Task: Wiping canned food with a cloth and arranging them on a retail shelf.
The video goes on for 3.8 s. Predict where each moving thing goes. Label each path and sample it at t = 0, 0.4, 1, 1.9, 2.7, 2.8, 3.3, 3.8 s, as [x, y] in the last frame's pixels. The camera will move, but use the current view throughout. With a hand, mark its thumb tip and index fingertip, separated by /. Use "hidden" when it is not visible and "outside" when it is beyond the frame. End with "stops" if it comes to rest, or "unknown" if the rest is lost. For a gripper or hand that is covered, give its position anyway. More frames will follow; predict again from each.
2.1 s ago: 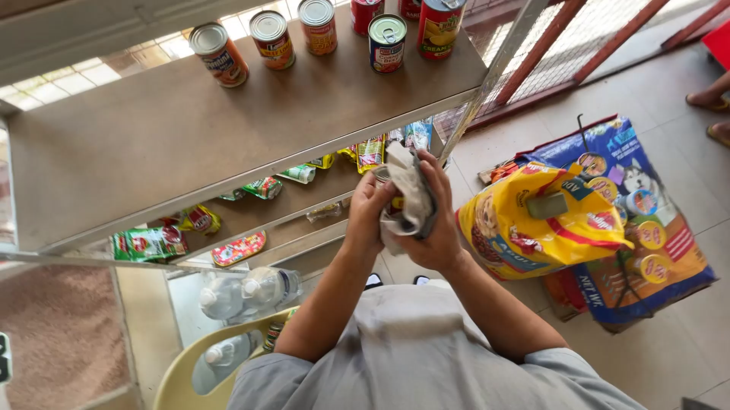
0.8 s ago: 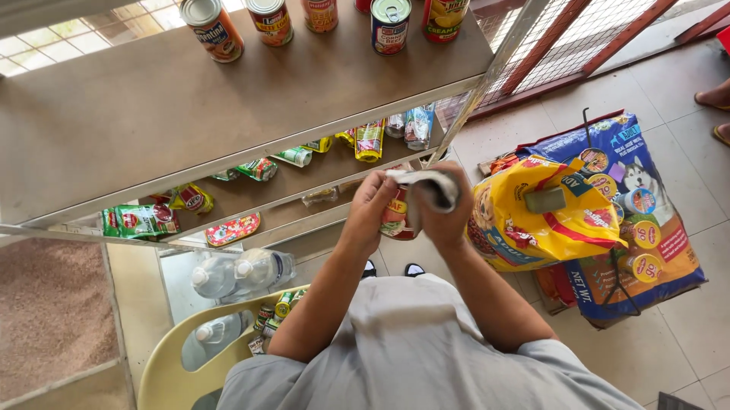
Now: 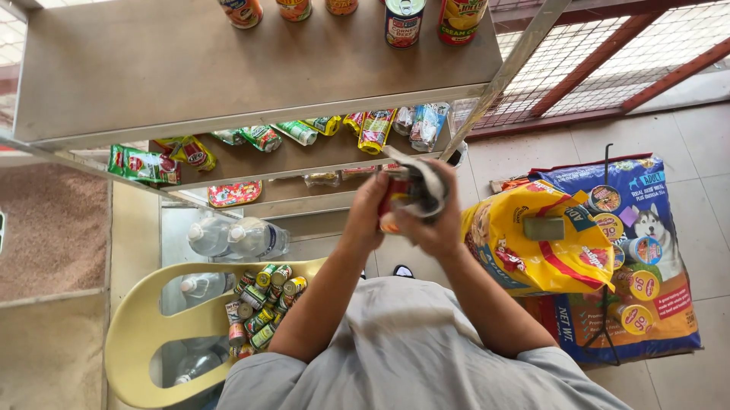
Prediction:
grey and white cloth: [422, 184] [453, 180] [452, 187] [418, 164] [378, 173] [397, 169] [394, 156] [387, 136]
red beef loaf can: [395, 205] [422, 220] [426, 219] [388, 196] [357, 190] [369, 194] [363, 185] [364, 166]
left hand: [385, 173]/[400, 177] [415, 189]/[420, 186] [412, 183]/[426, 190] [387, 167]/[394, 173] [367, 150]/[378, 153] [371, 164]/[382, 162] [359, 150]/[373, 153] [345, 136]/[368, 141]
right hand: [386, 211]/[422, 159] [437, 175]/[453, 166] [429, 202]/[441, 170] [403, 161]/[418, 157] [348, 185]/[382, 149] [378, 165]/[400, 153] [373, 145]/[395, 141] [370, 163]/[379, 127]

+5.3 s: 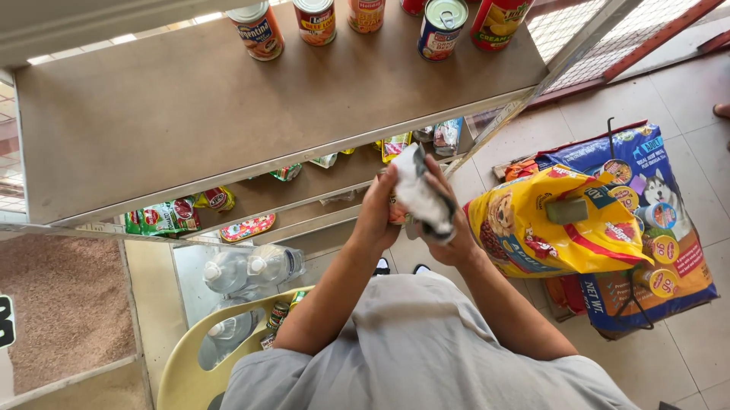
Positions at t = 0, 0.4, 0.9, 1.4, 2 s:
grey and white cloth: [423, 194] [427, 217] [414, 192] [389, 193] [457, 197]
red beef loaf can: [398, 206] [385, 180] [381, 187] [387, 180] [393, 173]
left hand: [391, 168]/[405, 165] [415, 186]/[384, 148] [411, 208]/[382, 157] [408, 210]/[381, 172] [364, 152]/[392, 157]
right hand: [411, 216]/[421, 174] [412, 231]/[414, 192] [413, 214]/[398, 181] [396, 221]/[378, 188] [440, 219]/[455, 168]

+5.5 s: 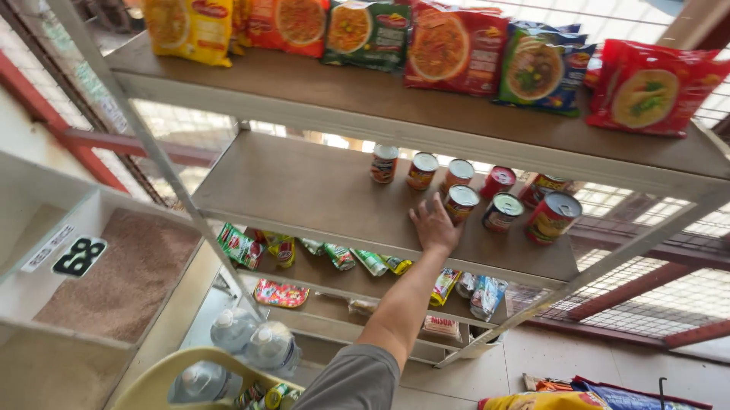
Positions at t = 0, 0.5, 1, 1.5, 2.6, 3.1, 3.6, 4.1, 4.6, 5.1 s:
grey and white cloth: hidden hidden [494, 407] [446, 380] [371, 368] [377, 372] [382, 375] [380, 376] [376, 376] [408, 398]
red beef loaf can: [460, 205] [445, 194] stops
left hand: [466, 221]/[437, 192] [436, 296]/[432, 274] outside outside outside outside outside outside outside outside

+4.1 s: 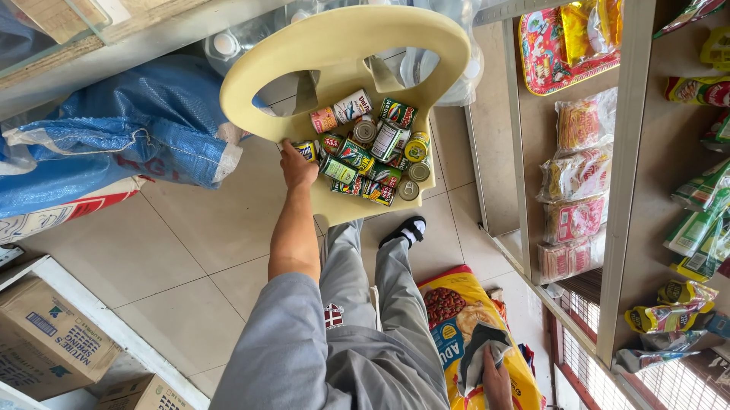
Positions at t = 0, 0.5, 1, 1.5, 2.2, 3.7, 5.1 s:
grey and white cloth: [482, 353] [484, 354] [477, 395] outside outside outside outside
yellow Argentina meat can: [303, 151] [305, 196] [327, 209] [404, 206] [600, 380] outside hidden
left hand: [311, 167]/[288, 142] [315, 200]/[302, 199] [362, 238]/[348, 231] [476, 271]/[451, 242] outside outside outside
right hand: [493, 343]/[487, 350] [492, 346]/[484, 351] [489, 393]/[477, 389] outside outside outside outside

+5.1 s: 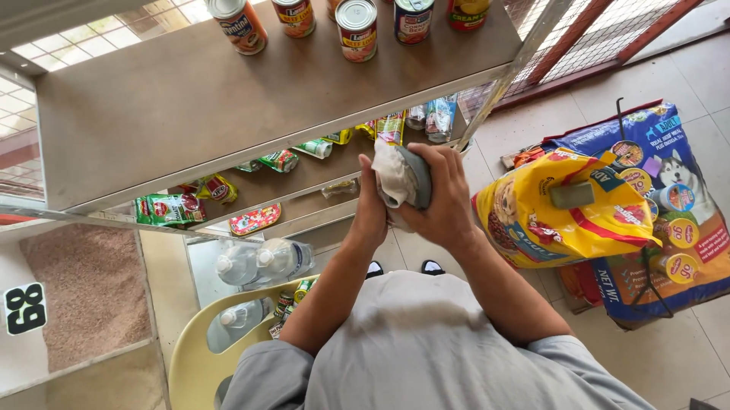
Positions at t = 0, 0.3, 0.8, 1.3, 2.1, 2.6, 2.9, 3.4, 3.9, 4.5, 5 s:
grey and white cloth: [399, 178] [385, 171] [463, 175] [540, 176] [461, 239] [474, 207] [435, 210] [436, 210] [460, 193] [420, 190] [436, 197]
yellow Argentina meat can: hidden hidden [437, 208] [515, 209] [464, 266] [461, 242] [443, 236] [415, 228] [435, 222] [415, 231] [440, 227]
left hand: [359, 153]/[407, 153] [354, 159]/[385, 146] [403, 162]/[446, 164] [471, 169]/[515, 158] [404, 264]/[429, 224] [408, 223]/[455, 210] [392, 211]/[417, 191] [400, 186]/[417, 179] [423, 181]/[455, 192] [409, 187]/[434, 174] [396, 185]/[415, 175]
right hand: [400, 194]/[410, 147] [387, 187]/[399, 140] [455, 183]/[466, 153] [517, 190]/[537, 149] [456, 252]/[444, 212] [474, 239]/[452, 185] [435, 236]/[430, 179] [439, 230]/[436, 177] [441, 204]/[455, 166] [415, 216]/[429, 160] [426, 233]/[447, 167]

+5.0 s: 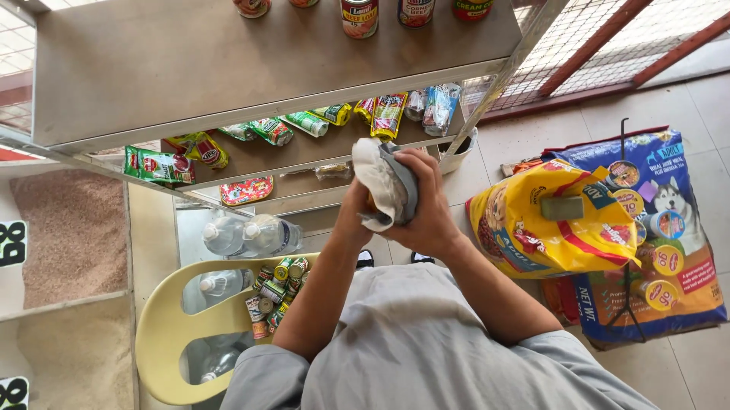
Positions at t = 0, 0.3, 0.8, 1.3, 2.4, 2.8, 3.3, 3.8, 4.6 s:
grey and white cloth: [384, 184] [418, 178] [467, 182] [494, 182] [508, 127] [454, 134] [424, 139] [403, 145] [417, 179]
yellow Argentina meat can: [392, 217] [406, 217] [448, 221] [464, 199] [452, 159] [425, 173] [399, 181] [391, 191] [412, 207]
left hand: [359, 172]/[380, 166] [358, 194]/[393, 178] [390, 210]/[423, 177] [430, 172]/[475, 149] [452, 138]/[454, 138] [422, 141]/[436, 153] [399, 151]/[406, 156] [385, 155]/[394, 168] [374, 177]/[406, 176]
right hand: [371, 219]/[397, 156] [405, 188]/[416, 157] [454, 188]/[463, 159] [494, 201]/[510, 146] [503, 160]/[503, 142] [427, 136]/[450, 117] [401, 145]/[422, 123] [390, 152]/[405, 128] [405, 200]/[408, 157]

